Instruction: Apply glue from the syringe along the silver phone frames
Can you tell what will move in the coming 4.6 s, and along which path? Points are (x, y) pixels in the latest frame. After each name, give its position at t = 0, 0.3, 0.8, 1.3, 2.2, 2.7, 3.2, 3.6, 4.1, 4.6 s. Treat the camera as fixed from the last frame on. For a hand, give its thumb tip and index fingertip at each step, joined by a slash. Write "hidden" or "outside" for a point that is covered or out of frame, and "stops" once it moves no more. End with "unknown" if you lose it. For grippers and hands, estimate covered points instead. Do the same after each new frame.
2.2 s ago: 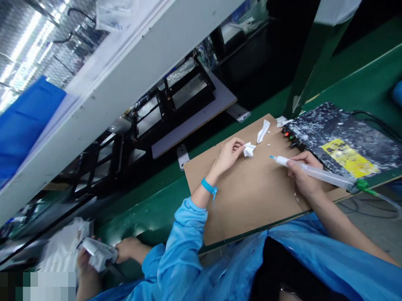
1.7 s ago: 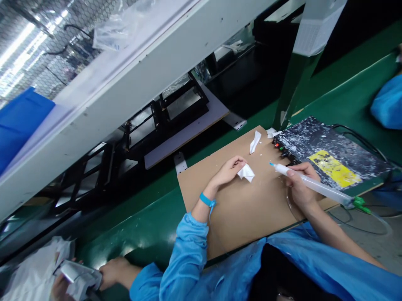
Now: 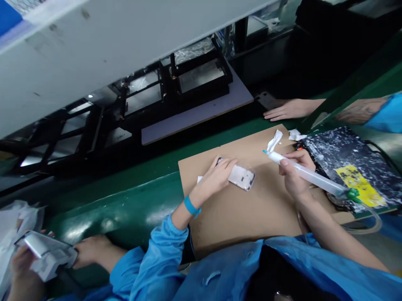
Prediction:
clear glue syringe: (309, 176) (283, 163) (272, 169) (263, 167) stops
silver phone frame: (237, 174) (246, 190) (237, 181) stops
left hand: (223, 178)/(240, 160) (242, 185)/(228, 171) (246, 187)/(230, 172) (247, 184)/(231, 172) stops
right hand: (280, 159)/(285, 160) (255, 159)/(258, 157) (246, 172)/(255, 171) (242, 171)/(252, 170) (242, 171)/(251, 169) (243, 170)/(254, 169) stops

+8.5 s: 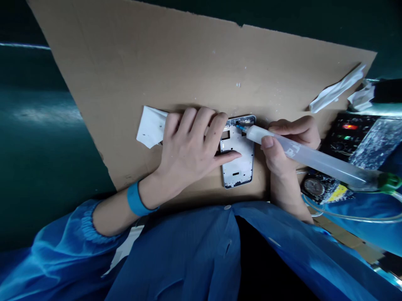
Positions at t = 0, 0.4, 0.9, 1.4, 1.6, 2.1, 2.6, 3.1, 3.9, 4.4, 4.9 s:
clear glue syringe: (316, 158) (315, 159) (347, 156) outside outside (383, 213) (311, 184) (269, 166) (309, 173) (311, 173) (338, 171)
crumpled white tissue: (151, 126) (151, 126) (151, 126) (151, 126) (151, 126) (151, 125) (225, 141) (227, 142) (229, 145) stops
silver phone frame: (237, 150) (237, 150) (237, 150) (251, 170) (274, 173) hidden hidden hidden hidden hidden hidden
left hand: (238, 153)/(222, 122) (238, 153)/(222, 122) (234, 147)/(223, 110) (227, 178)/(222, 145) (228, 156)/(219, 119) (155, 123)/(133, 101) (219, 149)/(224, 126) (221, 140)/(225, 132) unknown
right hand: (258, 143)/(274, 139) (261, 143)/(276, 139) (312, 142)/(303, 139) outside/(384, 198) outside/(385, 198) outside/(354, 187) (296, 177)/(286, 169) (245, 159)/(246, 153) (290, 154)/(282, 154) (295, 153)/(286, 151) (328, 143)/(319, 146)

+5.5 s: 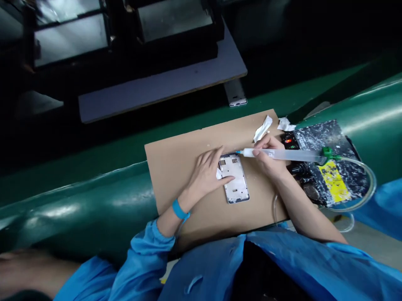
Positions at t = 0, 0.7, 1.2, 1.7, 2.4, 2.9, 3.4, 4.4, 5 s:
clear glue syringe: (284, 155) (271, 159) (261, 156) (265, 157) stops
left hand: (232, 177)/(225, 146) (232, 176)/(222, 156) stops
right hand: (250, 149)/(257, 151) (240, 158)/(247, 156) (239, 157)/(246, 154) (242, 157)/(249, 155) (241, 156)/(248, 154) (242, 156)/(250, 153) (245, 154)/(251, 151) (244, 156)/(250, 154) (244, 156)/(252, 154)

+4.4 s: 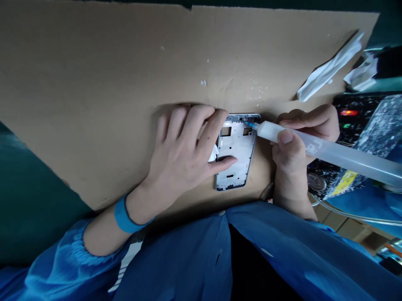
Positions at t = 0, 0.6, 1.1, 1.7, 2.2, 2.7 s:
right hand: (278, 138)/(283, 130) (279, 138)/(285, 132) (275, 139)/(283, 132) (272, 140)/(280, 133) (267, 142)/(279, 132) (270, 139)/(279, 129)

